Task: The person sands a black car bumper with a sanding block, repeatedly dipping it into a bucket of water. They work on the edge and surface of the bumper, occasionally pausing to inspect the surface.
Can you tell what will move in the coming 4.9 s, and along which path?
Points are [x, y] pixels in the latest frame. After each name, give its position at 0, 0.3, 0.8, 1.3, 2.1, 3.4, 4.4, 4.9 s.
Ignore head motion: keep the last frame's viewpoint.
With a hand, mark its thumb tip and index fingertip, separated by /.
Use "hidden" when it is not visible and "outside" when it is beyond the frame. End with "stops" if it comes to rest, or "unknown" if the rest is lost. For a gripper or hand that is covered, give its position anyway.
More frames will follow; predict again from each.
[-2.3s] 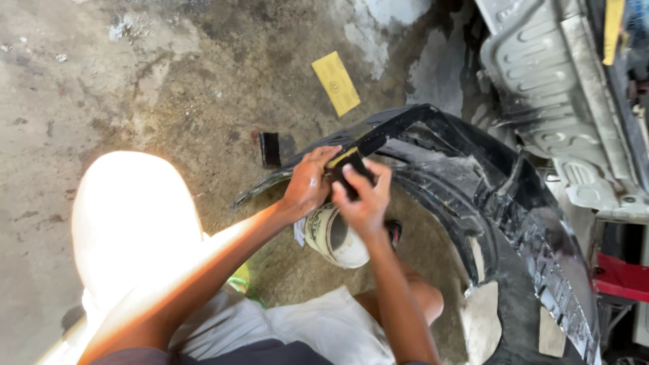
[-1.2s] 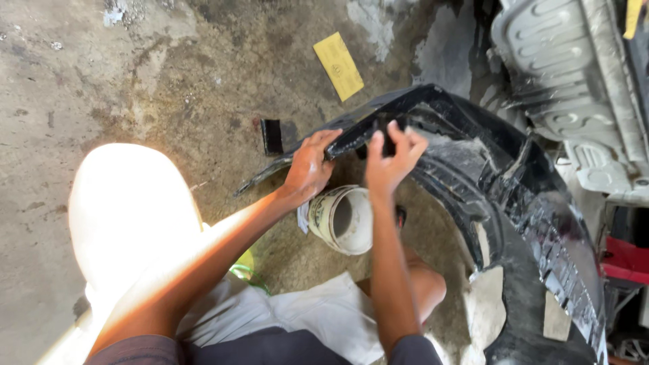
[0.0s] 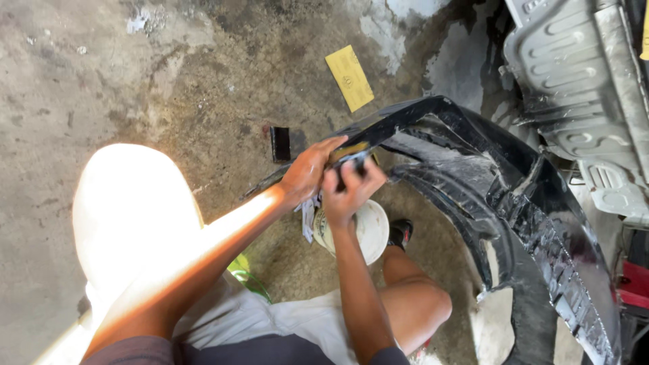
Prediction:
black sanding block with yellow sandpaper: [351, 165] [359, 166] [367, 165] [404, 173] [358, 162] [359, 164] [431, 130] [418, 122]
left hand: [334, 159]/[345, 135] [329, 171]/[345, 138] [330, 172]/[345, 140] [336, 173]/[347, 140] [331, 171]/[346, 139] [332, 172]/[344, 140] [325, 171]/[341, 140] [323, 168]/[338, 137]
right hand: [347, 164]/[360, 159] [353, 163]/[367, 158] [357, 168]/[373, 162] [396, 177]/[408, 171] [360, 160]/[372, 150] [365, 161]/[374, 147] [402, 133]/[412, 126] [397, 130]/[410, 119]

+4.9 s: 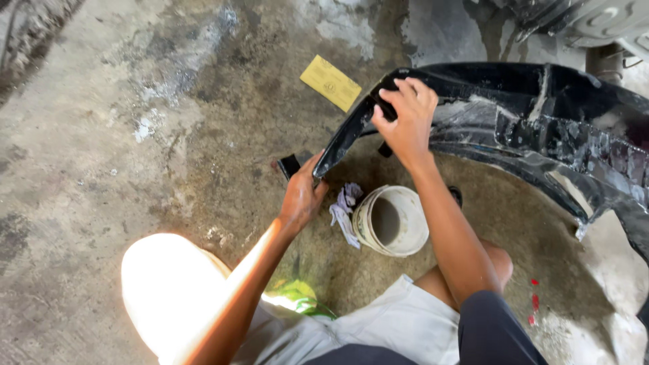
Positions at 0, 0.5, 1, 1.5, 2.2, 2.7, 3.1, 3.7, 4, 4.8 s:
black sanding block with yellow sandpaper: [389, 100] [367, 129] [348, 160] [345, 164] [354, 146] [328, 162] [324, 164] [335, 174] [346, 161] [369, 168]
black car bumper: [540, 134] [539, 132] [540, 129] [539, 128] [534, 130] [536, 131] [532, 137] [530, 135] [526, 141] [496, 156]
left hand: [323, 184]/[323, 150] [326, 185]/[325, 149] [328, 183]/[325, 149] [326, 184]/[327, 150] [322, 180]/[323, 147] [324, 181]/[323, 152] [327, 183]/[322, 154] [327, 186]/[327, 152] [330, 188]/[329, 153] [376, 132]/[375, 100]
right hand: [374, 117]/[380, 102] [363, 151]/[361, 131] [346, 170]/[345, 151] [344, 170]/[344, 153] [341, 163]/[343, 144] [328, 174]/[327, 154] [324, 181]/[317, 163] [335, 186]/[332, 172] [340, 177]/[338, 159] [365, 189]/[361, 179]

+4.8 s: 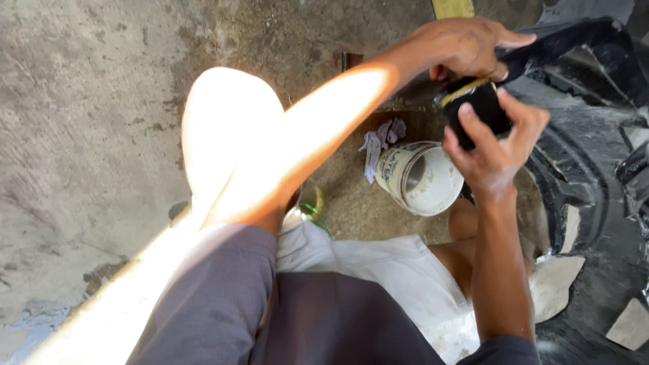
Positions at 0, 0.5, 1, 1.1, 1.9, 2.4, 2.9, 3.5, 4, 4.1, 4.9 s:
black sanding block with yellow sandpaper: [475, 109] [438, 123] [446, 121] [434, 133] [416, 125] [408, 146] [442, 162] [407, 173] [430, 158] [456, 156] [560, 64]
black car bumper: [621, 172] [630, 171] [643, 170] [609, 183] [608, 172] [639, 163] outside outside outside outside outside
left hand: [506, 70]/[529, 26] [509, 90]/[540, 45] [509, 90]/[539, 45] [508, 101]/[535, 63] [501, 95]/[527, 52] [481, 93]/[503, 50] [471, 76]/[506, 60] [443, 70]/[474, 38] [443, 74]/[463, 40] [450, 69]/[467, 41] [458, 59]/[466, 33]
right hand: [448, 129]/[460, 117] [421, 136]/[412, 130] [432, 139]/[425, 134] [418, 139]/[409, 133] [401, 128]/[398, 129] [395, 157]/[402, 151] [434, 155]/[444, 159] [399, 164]/[415, 169] [435, 154]/[429, 149] [462, 153]/[460, 144] [521, 66]/[555, 45]

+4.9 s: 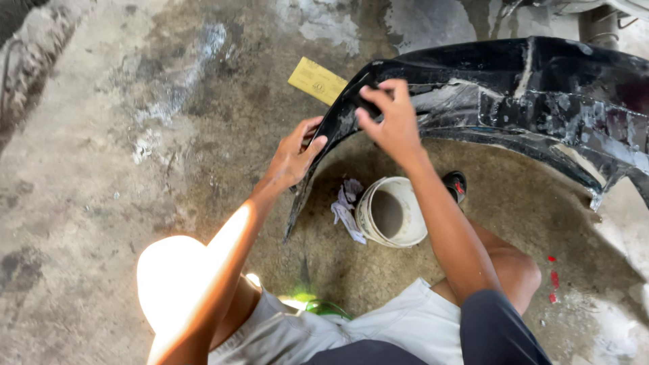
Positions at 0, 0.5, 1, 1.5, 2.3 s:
black sanding block with yellow sandpaper: [373, 103] [375, 91] [370, 82] [385, 192] [396, 210]
black car bumper: [527, 107] [531, 105] [530, 102] [535, 102] [513, 106]
left hand: [322, 138]/[320, 120] [332, 148]/[322, 116] [331, 146]/[313, 107] [324, 137]/[317, 112] [297, 147]/[294, 130]
right hand: [361, 116]/[367, 94] [366, 101]/[373, 81] [358, 98]/[366, 78] [373, 200]/[381, 183] [422, 364]/[412, 359]

